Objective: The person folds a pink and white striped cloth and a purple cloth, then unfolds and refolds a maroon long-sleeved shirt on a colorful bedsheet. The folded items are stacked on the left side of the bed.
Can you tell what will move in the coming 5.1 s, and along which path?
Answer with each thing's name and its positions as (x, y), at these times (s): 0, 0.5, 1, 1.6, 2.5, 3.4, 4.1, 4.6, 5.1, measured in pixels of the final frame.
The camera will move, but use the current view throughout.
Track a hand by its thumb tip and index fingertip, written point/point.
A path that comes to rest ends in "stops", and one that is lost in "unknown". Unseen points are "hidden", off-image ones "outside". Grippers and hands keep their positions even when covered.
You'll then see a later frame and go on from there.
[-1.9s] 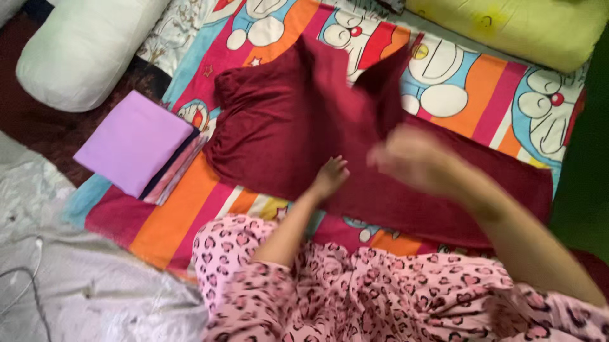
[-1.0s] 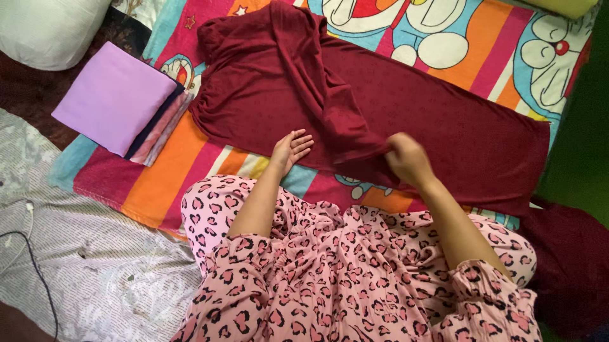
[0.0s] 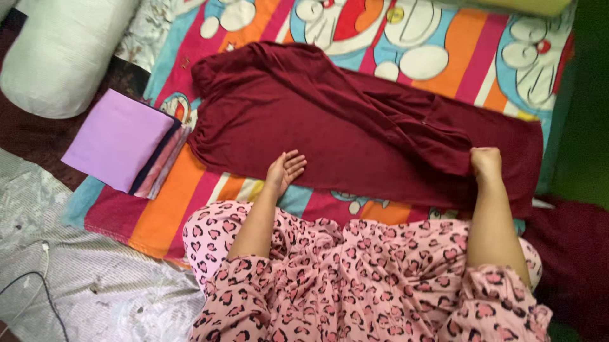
maroon pants with elastic waistband: (362, 128) (360, 141) (340, 129) (323, 133) (341, 136) (344, 139) (347, 138) (342, 135) (347, 139)
left hand: (283, 154)/(296, 153) (281, 159)/(282, 157) (224, 133)/(237, 126) (243, 127)/(256, 121) (252, 133)/(240, 125) (163, 105)/(166, 103) (215, 142)/(191, 135) (220, 150)/(197, 134) (222, 154)/(210, 138)
right hand: (475, 142)/(476, 144) (412, 137)/(417, 124) (308, 65)/(310, 50) (296, 47)/(298, 45) (287, 149)/(276, 135) (459, 172)/(468, 173) (471, 156)/(483, 152) (467, 153)/(482, 148) (498, 170)/(515, 168)

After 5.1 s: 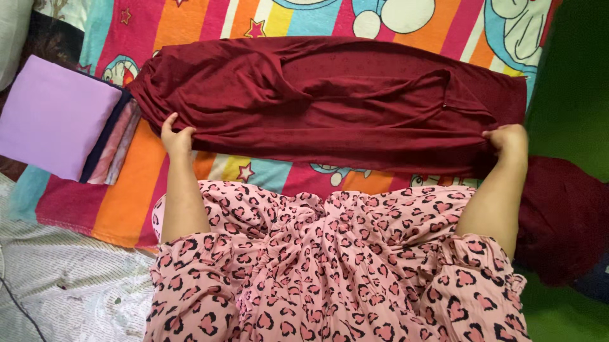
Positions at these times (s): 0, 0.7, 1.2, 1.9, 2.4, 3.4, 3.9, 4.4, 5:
maroon pants with elastic waistband: (328, 106) (341, 102) (337, 107) (346, 103) (340, 100) (331, 105) stops
left hand: (193, 131)/(176, 113) (203, 118)/(189, 100) (284, 89)/(294, 70) (272, 32)/(272, 25) (274, 27)/(270, 24) (382, 164)/(383, 146) (382, 163)/(380, 153) (387, 173)/(390, 159) (410, 178)/(423, 158)
right hand: (482, 131)/(498, 129) (480, 136)/(507, 118) (501, 95)/(509, 93) (503, 90)/(505, 92) (512, 78)/(517, 85) (490, 141)/(499, 146) (482, 141)/(500, 138) (485, 154)/(499, 147) (482, 114)/(501, 112)

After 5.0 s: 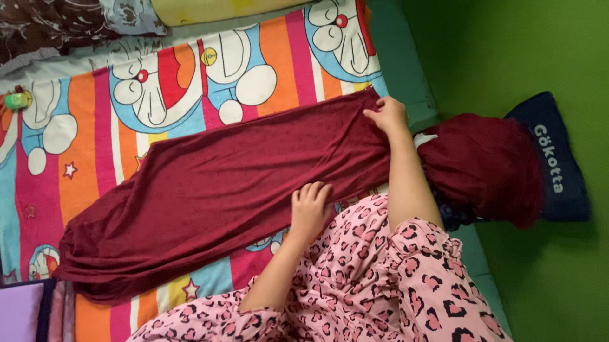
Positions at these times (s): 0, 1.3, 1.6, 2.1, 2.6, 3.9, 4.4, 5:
maroon pants with elastic waistband: (233, 185) (238, 182) (243, 186) (239, 182) (244, 181) (218, 198) (235, 189) (202, 184)
left hand: (330, 206)/(328, 185) (368, 190)/(370, 181) (300, 193)/(301, 186) (196, 251)/(166, 235) (145, 258)/(123, 266) (89, 289)/(44, 312) (112, 229)/(110, 232) (49, 222)/(51, 227)
right hand: (365, 115)/(380, 105) (371, 90)/(380, 90) (393, 136)/(404, 129) (401, 140)/(410, 130) (208, 181)/(194, 171) (176, 145)/(186, 135) (170, 148)/(174, 145) (143, 140)/(139, 136)

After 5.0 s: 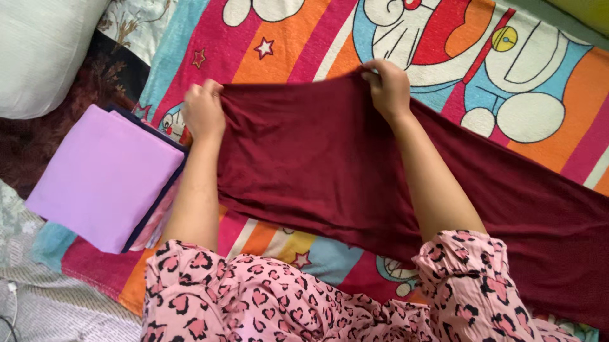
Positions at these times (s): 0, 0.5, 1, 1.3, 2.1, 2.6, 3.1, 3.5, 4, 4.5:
maroon pants with elastic waistband: (395, 171) (382, 165) (389, 176) (389, 178) (400, 179) (392, 170) (386, 153) (391, 154) (370, 143) (394, 169)
left hand: (221, 84)/(216, 88) (219, 80)/(211, 80) (248, 164)/(223, 151) (245, 173)/(227, 163) (238, 172)/(221, 175) (306, 201)/(300, 197) (372, 226)/(370, 221) (369, 229)/(374, 225) (402, 162)/(401, 156) (420, 101)/(420, 96)
right hand: (366, 74)/(367, 67) (361, 67)/(365, 63) (362, 125)/(367, 107) (356, 228)/(359, 218) (379, 249)/(381, 243) (558, 257)/(575, 251) (558, 257)/(574, 264) (558, 260)/(573, 275) (598, 194)/outside (604, 187)/outside

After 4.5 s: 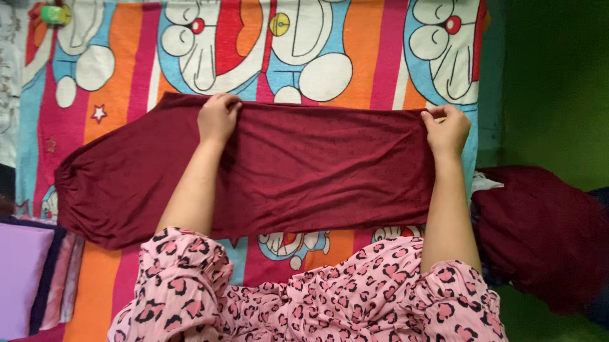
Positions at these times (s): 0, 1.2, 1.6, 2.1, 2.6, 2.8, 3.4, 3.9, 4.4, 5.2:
maroon pants with elastic waistband: (249, 169) (250, 161) (247, 166) (248, 154) (244, 154) (245, 153) (245, 152) (252, 155) (240, 158) (250, 151)
left hand: (239, 104)/(237, 100) (320, 131)/(304, 103) (283, 179)/(279, 160) (269, 227)/(258, 207) (264, 227)/(252, 208) (264, 228)/(252, 208) (247, 225)/(250, 209) (261, 220)/(260, 213) (349, 231)/(352, 203) (315, 194)/(300, 175)
right hand: (425, 112)/(433, 114) (364, 133)/(383, 106) (423, 144)/(429, 131) (431, 180)/(440, 178) (442, 172)/(450, 173) (448, 175)/(453, 173) (449, 180)/(452, 178) (448, 164)/(461, 153) (392, 131)/(401, 108) (363, 143)/(384, 118)

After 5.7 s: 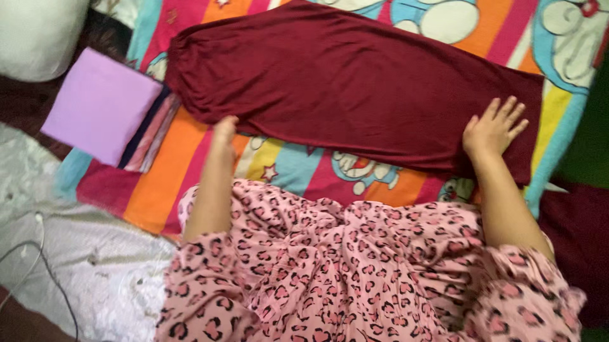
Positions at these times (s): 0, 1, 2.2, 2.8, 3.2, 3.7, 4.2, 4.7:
maroon pants with elastic waistband: (352, 87) (337, 89) (334, 91) (340, 80) (348, 73) (352, 76) stops
left hand: (237, 115)/(233, 116) (194, 104)/(197, 116) (226, 101)/(216, 98) (314, 143)/(318, 135) (351, 148)/(358, 137) (365, 147)/(365, 141) stops
right hand: (468, 114)/(496, 93) (321, 153)/(314, 139) (411, 179)/(411, 160) (489, 178)/(487, 173) (527, 165)/(542, 167) (522, 161)/(522, 167) (517, 162)/(521, 169) (521, 173)/(533, 181)

